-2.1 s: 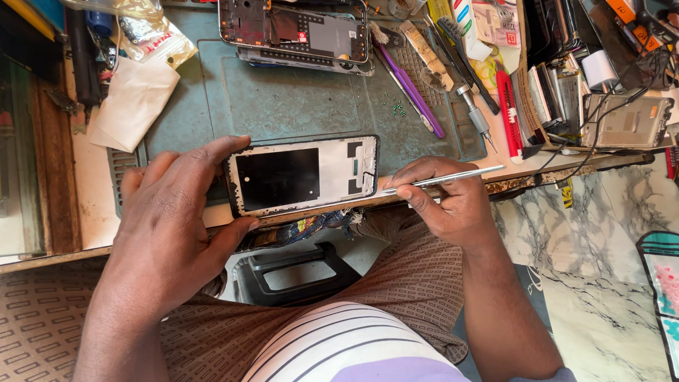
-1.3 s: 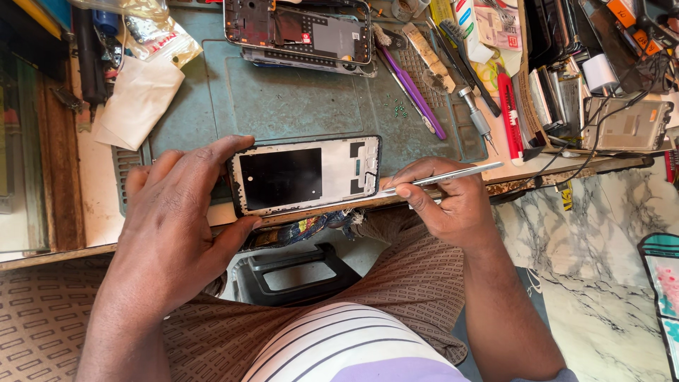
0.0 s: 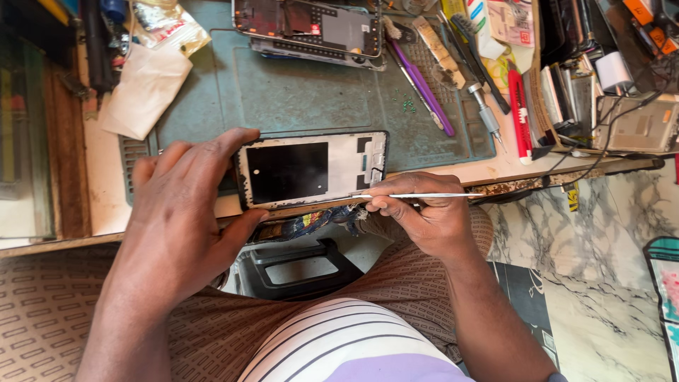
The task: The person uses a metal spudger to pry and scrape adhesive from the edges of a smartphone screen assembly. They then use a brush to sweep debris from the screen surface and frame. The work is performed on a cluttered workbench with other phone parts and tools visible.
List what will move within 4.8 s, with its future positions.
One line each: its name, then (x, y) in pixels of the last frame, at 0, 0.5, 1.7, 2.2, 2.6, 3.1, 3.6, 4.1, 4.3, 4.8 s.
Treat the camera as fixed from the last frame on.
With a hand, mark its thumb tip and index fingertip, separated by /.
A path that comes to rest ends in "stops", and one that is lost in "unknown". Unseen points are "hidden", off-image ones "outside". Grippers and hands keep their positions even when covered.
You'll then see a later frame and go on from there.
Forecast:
phone frame with black panel: (312, 169) (309, 171) (305, 176) (303, 175) (298, 177) (300, 175) (302, 171) (306, 175) stops
metal tweezers: (418, 195) (378, 208) (313, 252) (302, 249) (309, 226) (305, 230) (310, 193) (378, 187) (410, 181) (428, 184)
left hand: (258, 217)/(248, 132) (256, 216)/(239, 129) (249, 226)/(217, 124) (244, 221)/(216, 122) (248, 222)/(217, 121) (246, 223)/(217, 124) (249, 226)/(220, 126) (255, 224)/(226, 131) (256, 220)/(229, 129) (256, 221)/(235, 131)
right hand: (379, 200)/(376, 191) (335, 211)/(329, 199) (257, 238)/(251, 224) (246, 233)/(244, 216) (259, 225)/(255, 210) (249, 230)/(244, 213) (262, 213)/(263, 209) (337, 201)/(337, 200) (368, 195)/(370, 191) (397, 191)/(395, 185)

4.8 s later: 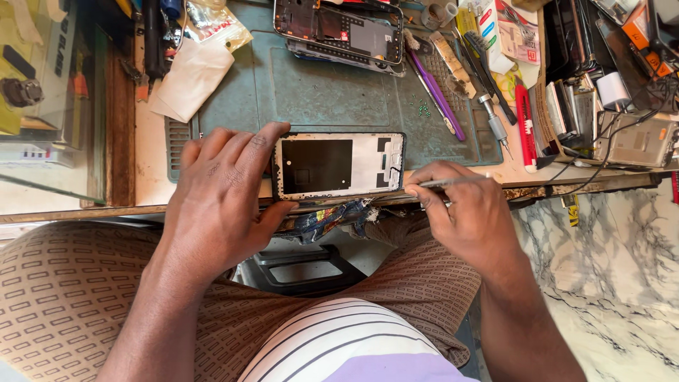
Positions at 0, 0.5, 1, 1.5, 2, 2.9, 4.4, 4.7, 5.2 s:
phone frame with black panel: (339, 164) (336, 168) (337, 166) (338, 166) (337, 169) (340, 170) (335, 155) (331, 150) (347, 148)
metal tweezers: (446, 181) (444, 210) (381, 223) (333, 222) (382, 224) (412, 217) (419, 147) (414, 140) (433, 264)
left hand: (284, 207)/(278, 120) (282, 211)/(276, 117) (284, 207)/(274, 118) (285, 210)/(277, 117) (284, 213)/(280, 118) (286, 211)/(287, 128) (269, 156)/(252, 104) (273, 150)/(248, 103) (369, 279)/(367, 225)
right hand: (416, 187)/(414, 181) (401, 203)/(406, 189) (355, 212)/(345, 203) (316, 220)/(304, 211) (362, 217)/(351, 211) (386, 197)/(393, 187) (373, 144)/(384, 120) (371, 140)/(388, 113) (423, 264)/(386, 248)

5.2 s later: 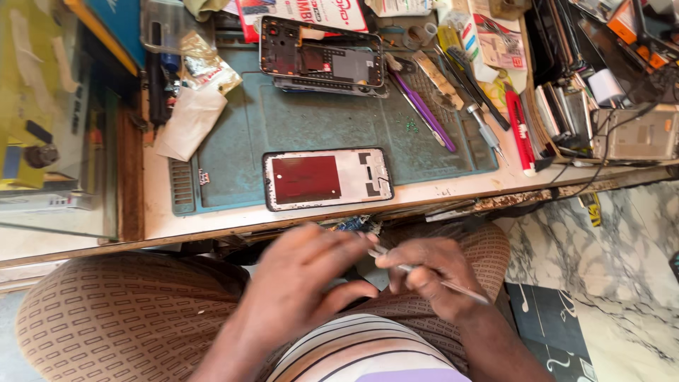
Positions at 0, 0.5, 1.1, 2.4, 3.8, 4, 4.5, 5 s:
metal tweezers: (433, 278) (441, 278) (458, 170) (446, 157) (440, 169) (439, 173) (440, 167) (442, 162)
left hand: (369, 296)/(364, 245) (382, 290)/(362, 287) (328, 226)/(295, 126) (330, 226)/(299, 152) (326, 230)/(299, 156) stops
right hand: (421, 278)/(388, 265) (416, 294)/(403, 281) (423, 166)/(428, 157) (409, 158)/(414, 151) (407, 162)/(412, 155) stops

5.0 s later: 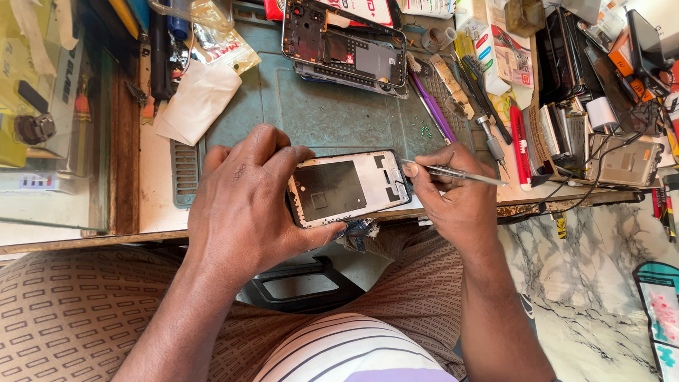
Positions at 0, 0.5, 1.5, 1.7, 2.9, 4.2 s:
metal tweezers: (454, 173) (456, 172) (450, 168) (455, 168) (490, 202) (450, 163)
right hand: (414, 165)/(421, 161) (416, 165)/(423, 161) (409, 157)/(418, 157) (413, 165)/(423, 163) (469, 203)/(458, 198) (417, 155)/(420, 151)

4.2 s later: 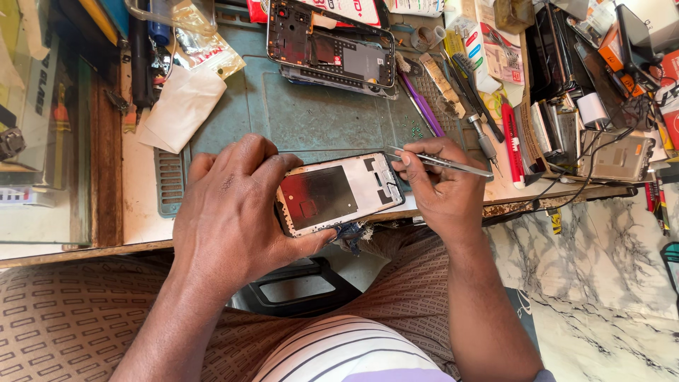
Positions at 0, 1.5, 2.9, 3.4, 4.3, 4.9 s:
phone frame with black panel: (338, 194) (339, 192) (335, 192) (333, 193) (332, 179) (332, 176)
metal tweezers: (439, 161) (443, 149) (426, 147) (373, 160) (443, 137) (429, 128)
left hand: (324, 242)/(296, 163) (326, 240)/(294, 165) (320, 239)/(292, 160) (317, 240)/(270, 105) (307, 218)/(262, 96) (297, 224)/(253, 106)
right hand: (406, 155)/(409, 151) (416, 150)/(417, 143) (391, 153)/(394, 144) (335, 172)/(329, 152) (407, 150)/(407, 140) (387, 144)/(382, 135)

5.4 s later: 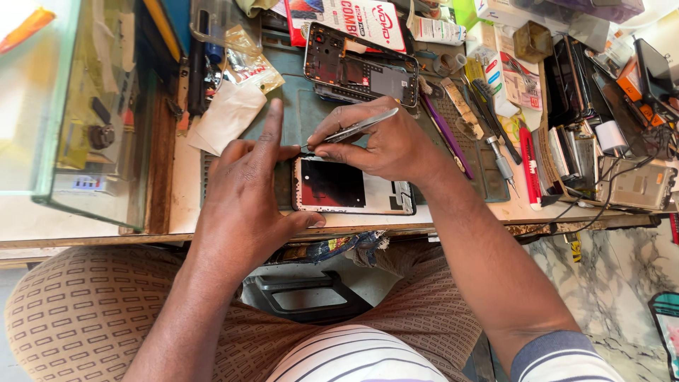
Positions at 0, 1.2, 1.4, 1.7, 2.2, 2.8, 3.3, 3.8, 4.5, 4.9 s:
metal tweezers: (350, 129) (367, 144) (379, 140) (346, 146) (347, 136) (341, 124) (348, 133) (349, 138) (352, 137) (347, 140)
left hand: (321, 225)/(270, 100) (315, 223)/(289, 156) (316, 224)/(285, 153) (316, 230)/(284, 160) (311, 223)/(285, 171) stops
right hand: (319, 157)/(316, 142) (341, 164)/(337, 150) (344, 157)/(342, 149) (317, 166)/(315, 150) (314, 157)/(315, 145) (310, 152)/(308, 140) (310, 154)/(313, 142) (310, 154)/(312, 143) (314, 161)/(317, 152) (312, 163)/(313, 153)

